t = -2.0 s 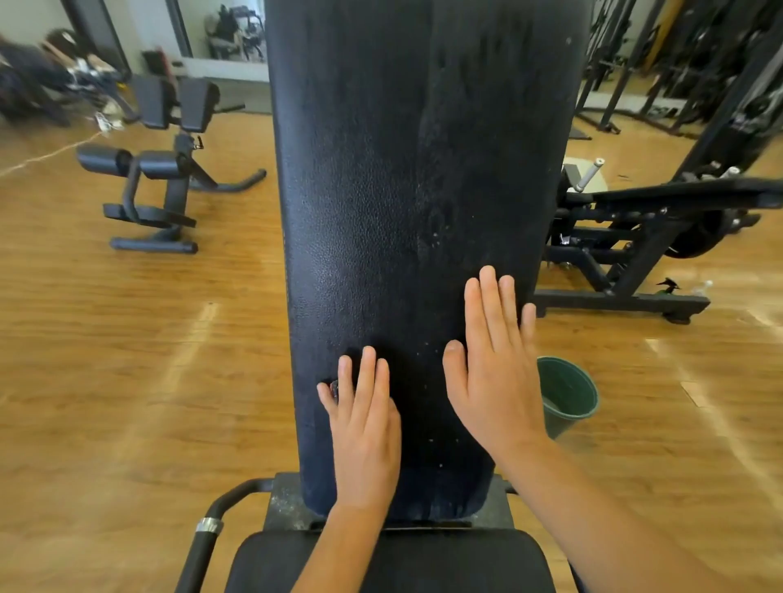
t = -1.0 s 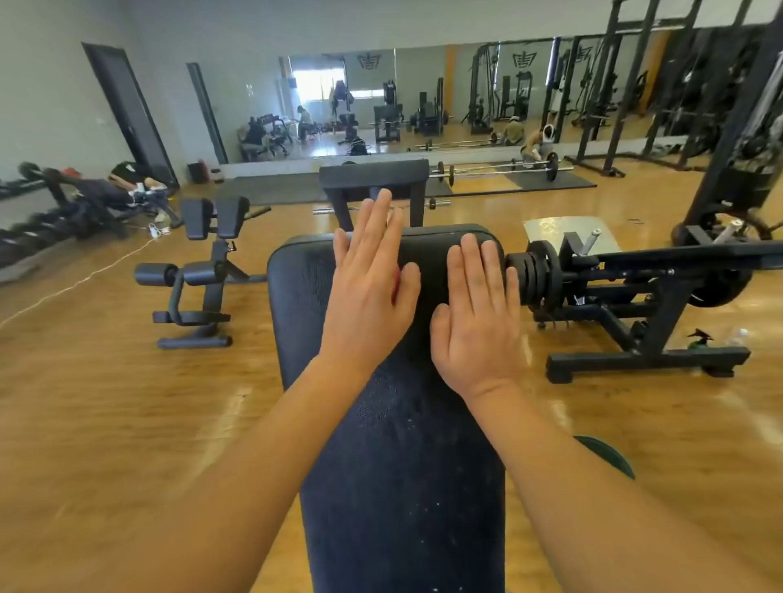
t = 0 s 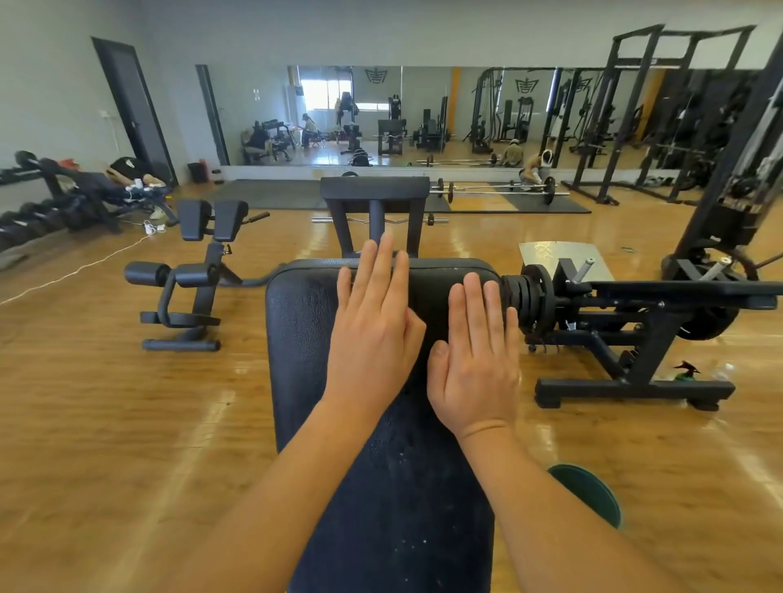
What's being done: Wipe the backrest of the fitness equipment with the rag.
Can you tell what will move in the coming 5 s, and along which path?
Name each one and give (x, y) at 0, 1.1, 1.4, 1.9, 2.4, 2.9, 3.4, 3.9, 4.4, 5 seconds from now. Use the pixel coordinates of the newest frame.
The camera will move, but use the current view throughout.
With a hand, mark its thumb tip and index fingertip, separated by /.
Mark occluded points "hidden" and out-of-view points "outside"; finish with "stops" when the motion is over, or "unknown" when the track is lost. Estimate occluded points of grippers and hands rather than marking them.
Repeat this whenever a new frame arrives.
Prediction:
pink and dark grey rag: hidden hidden hidden hidden hidden hidden hidden (371, 455) (375, 479) (374, 476)
left hand: (395, 304)/(394, 251) (396, 326)/(390, 272) (404, 328)/(389, 277) (400, 336)/(390, 285) (404, 360)/(392, 310) (402, 398)/(388, 348) (404, 436)/(390, 389) (411, 468)/(400, 425) (412, 494)/(408, 453) (411, 488)/(410, 453)

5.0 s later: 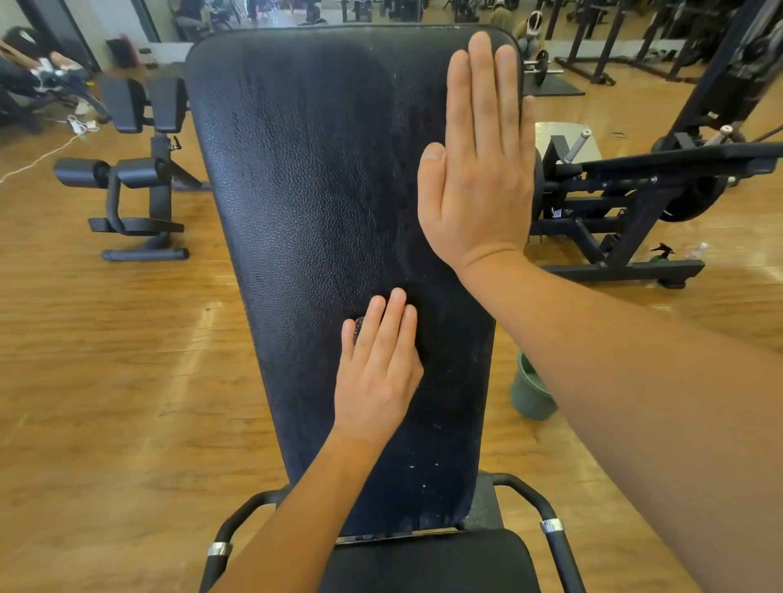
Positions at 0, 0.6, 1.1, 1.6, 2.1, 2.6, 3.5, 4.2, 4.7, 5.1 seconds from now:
pink and dark grey rag: (360, 326) (357, 329) (361, 384) (358, 395) (369, 422) (378, 445) (393, 492) (406, 499) (358, 409) (358, 154)
left hand: (402, 335)/(400, 300) (399, 338)/(395, 302) (400, 386)/(391, 348) (399, 401)/(387, 363) (405, 429)/(399, 391) (413, 463)/(419, 433) (411, 514)/(432, 478) (419, 526)/(445, 503) (383, 408)/(409, 382) (409, 167)/(417, 92)
right hand: (449, 138)/(473, 56) (447, 347)/(466, 301) (449, 347)/(463, 302) (448, 346)/(464, 302) (448, 345)/(464, 301) (449, 345)/(463, 301) (450, 347)/(466, 301) (451, 348)/(465, 301) (448, 351)/(466, 302) (466, 362)/(463, 310)

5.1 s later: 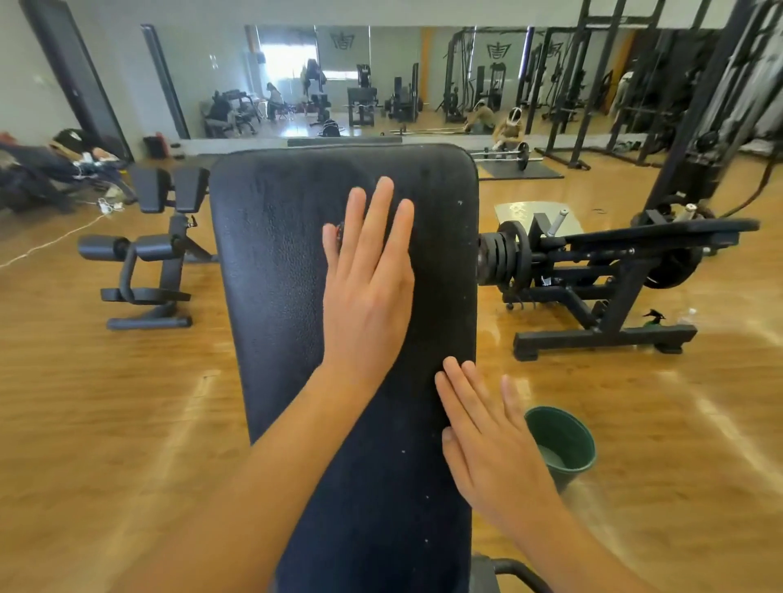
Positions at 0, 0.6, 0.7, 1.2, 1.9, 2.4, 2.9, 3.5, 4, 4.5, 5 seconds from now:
pink and dark grey rag: (343, 237) (378, 248) (375, 250) (362, 257) (388, 188) (393, 208) (389, 196) (371, 183) (369, 189) (378, 244) (375, 264)
left hand: (387, 247)/(389, 191) (379, 262)/(355, 182) (381, 269)/(350, 191) (322, 242)/(321, 189) (312, 245)/(304, 189) (312, 245)/(305, 189) (330, 250)/(309, 194) (329, 251)/(316, 198) stops
right hand: (448, 423)/(444, 371) (440, 334)/(438, 289) (424, 291)/(425, 241) (388, 255)/(381, 210) (384, 188)/(391, 156) (384, 221)/(387, 189) (376, 199)/(381, 170) (377, 195)/(384, 167) (376, 202)/(385, 173) (382, 251)/(398, 219) (378, 266)/(391, 234)

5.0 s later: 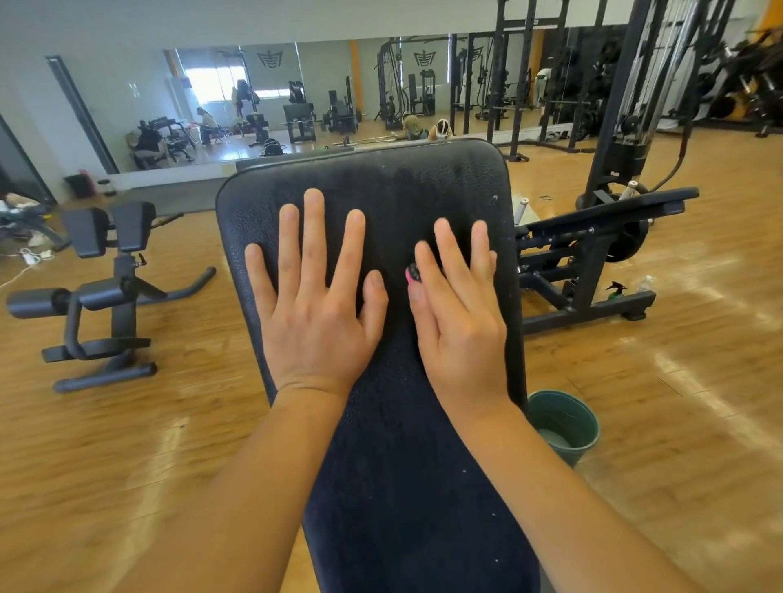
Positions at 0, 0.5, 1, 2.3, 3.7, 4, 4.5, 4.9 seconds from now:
pink and dark grey rag: (414, 274) (430, 325) (436, 377) (443, 421) (449, 473) (456, 511) (467, 560) (467, 559)
left hand: (360, 268)/(343, 211) (359, 268)/(343, 211) (358, 269)/(341, 210) (358, 270)/(346, 214) (389, 509)/(407, 466) stops
right hand: (419, 276)/(427, 240) (427, 316)/(437, 276) (437, 377)/(441, 344) (447, 420)/(453, 393) (458, 479)/(459, 444) (464, 512)/(467, 478) (471, 556)/(479, 519) (471, 562)/(481, 525)

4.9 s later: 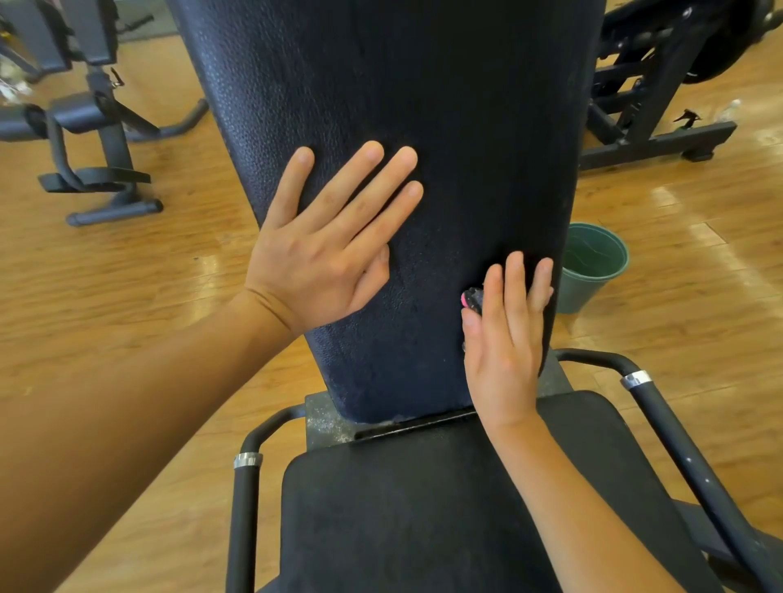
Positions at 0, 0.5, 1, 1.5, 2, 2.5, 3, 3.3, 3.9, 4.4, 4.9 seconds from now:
pink and dark grey rag: (472, 301) (473, 319) (485, 344) (481, 363) (482, 365) (518, 178) outside outside outside outside outside
left hand: (374, 230)/(401, 167) (373, 231)/(400, 168) (372, 231)/(400, 170) (380, 233)/(404, 172) (383, 237)/(411, 176) outside outside outside outside outside outside
right hand: (476, 302)/(494, 268) (477, 325)/(495, 293) (487, 344)/(513, 312) (483, 362)/(507, 326) (482, 375)/(501, 326) (522, 168)/(555, 92) outside outside outside outside outside

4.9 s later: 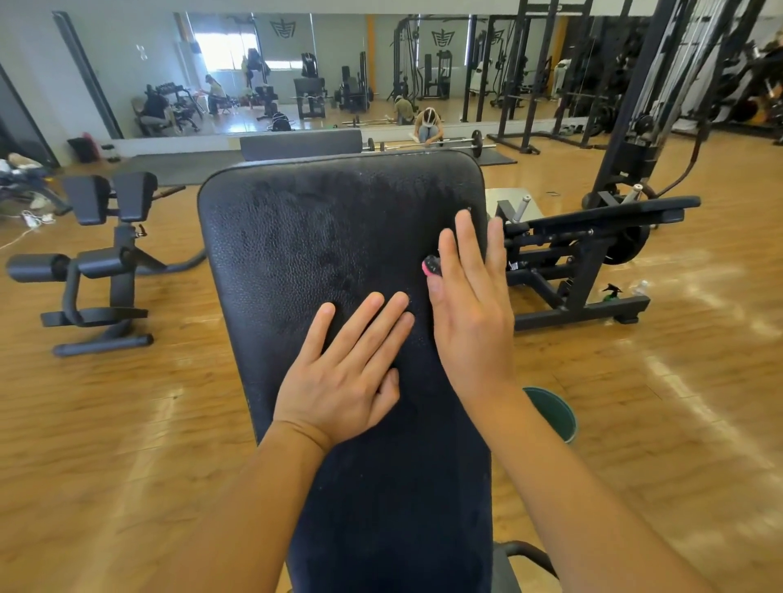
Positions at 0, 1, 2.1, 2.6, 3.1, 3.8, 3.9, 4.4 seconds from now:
pink and dark grey rag: (432, 267) (437, 324) (438, 353) (434, 368) (438, 382) (434, 380) (433, 379) (432, 372)
left hand: (387, 358)/(399, 305) (387, 358)/(400, 306) (385, 357)/(398, 306) (386, 356)/(396, 304) (387, 357)/(395, 305) (387, 358)/(394, 307) (386, 360)/(394, 307) (379, 538)/(396, 495)
right hand: (434, 270)/(451, 230) (442, 327)/(457, 295) (441, 354)/(457, 322) (436, 371)/(458, 332) (438, 383)/(465, 347) (439, 382)/(456, 350) stops

